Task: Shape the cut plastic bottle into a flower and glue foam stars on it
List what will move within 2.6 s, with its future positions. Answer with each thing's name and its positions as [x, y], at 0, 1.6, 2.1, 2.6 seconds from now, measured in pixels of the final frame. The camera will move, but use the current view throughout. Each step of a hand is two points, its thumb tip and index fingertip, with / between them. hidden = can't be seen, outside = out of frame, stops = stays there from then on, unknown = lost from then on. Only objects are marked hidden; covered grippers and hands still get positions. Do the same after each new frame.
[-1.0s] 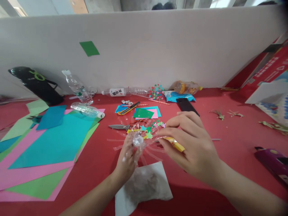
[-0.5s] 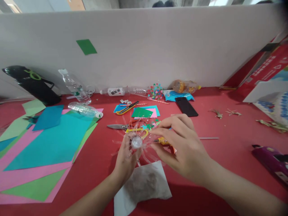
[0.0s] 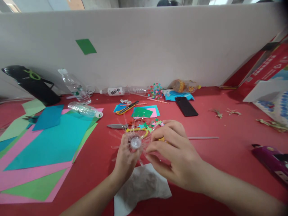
left hand: [141, 145]/[137, 137] [142, 143]/[135, 137] [142, 141]/[136, 139] [139, 146]/[130, 138]
right hand: [150, 151]/[150, 154] [143, 150]/[144, 153] [166, 137]/[163, 142] [157, 142]/[152, 145]

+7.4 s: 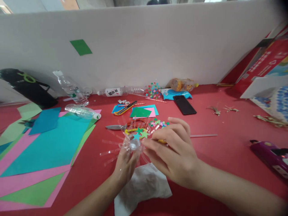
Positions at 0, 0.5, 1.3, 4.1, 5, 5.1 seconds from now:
left hand: [139, 146]/[138, 145] [140, 146]/[138, 146] [142, 147]/[138, 145] [131, 143]/[131, 139] [140, 148]/[134, 138] [142, 148]/[135, 137]
right hand: [149, 146]/[145, 145] [147, 146]/[147, 149] [145, 152]/[146, 148] [156, 144]/[158, 145] [157, 144]/[154, 145] [150, 151]/[148, 149]

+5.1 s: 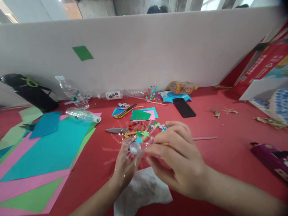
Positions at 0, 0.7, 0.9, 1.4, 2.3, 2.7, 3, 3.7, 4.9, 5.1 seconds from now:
right hand: [150, 155]/[147, 153] [147, 153]/[145, 154] [148, 152]/[145, 155] [150, 155]/[147, 158] [151, 153]/[149, 155] [150, 150]/[148, 150] [153, 152]/[149, 148] [156, 147]/[149, 144] [154, 143]/[148, 142] [154, 143]/[148, 141]

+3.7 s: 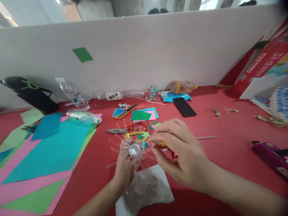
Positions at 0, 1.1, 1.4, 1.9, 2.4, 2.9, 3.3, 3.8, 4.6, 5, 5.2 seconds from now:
right hand: [157, 147]/[150, 144] [155, 143]/[149, 142] [154, 143]/[148, 141] [154, 145]/[148, 142] [153, 146]/[146, 143] [150, 149]/[146, 146] [151, 148]/[148, 147] [150, 155]/[151, 156] [149, 154]/[148, 154] [146, 157]/[148, 159] [145, 159]/[147, 163]

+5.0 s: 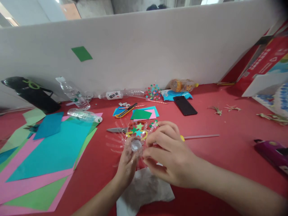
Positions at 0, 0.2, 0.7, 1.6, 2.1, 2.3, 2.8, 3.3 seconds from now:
right hand: [146, 156]/[147, 158] [144, 158]/[147, 162] [145, 153]/[143, 155] [145, 152]/[145, 153] [151, 150]/[150, 151] [158, 145]/[155, 147] [154, 145]/[147, 142] [149, 151]/[148, 147]

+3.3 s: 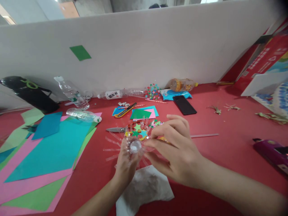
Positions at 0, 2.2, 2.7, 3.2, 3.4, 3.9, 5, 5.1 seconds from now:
right hand: [149, 150]/[147, 147] [149, 148]/[149, 150] [152, 147]/[148, 146] [159, 139]/[151, 137] [157, 142]/[150, 140] [152, 146]/[147, 143] [151, 148]/[148, 145] [151, 148]/[147, 145]

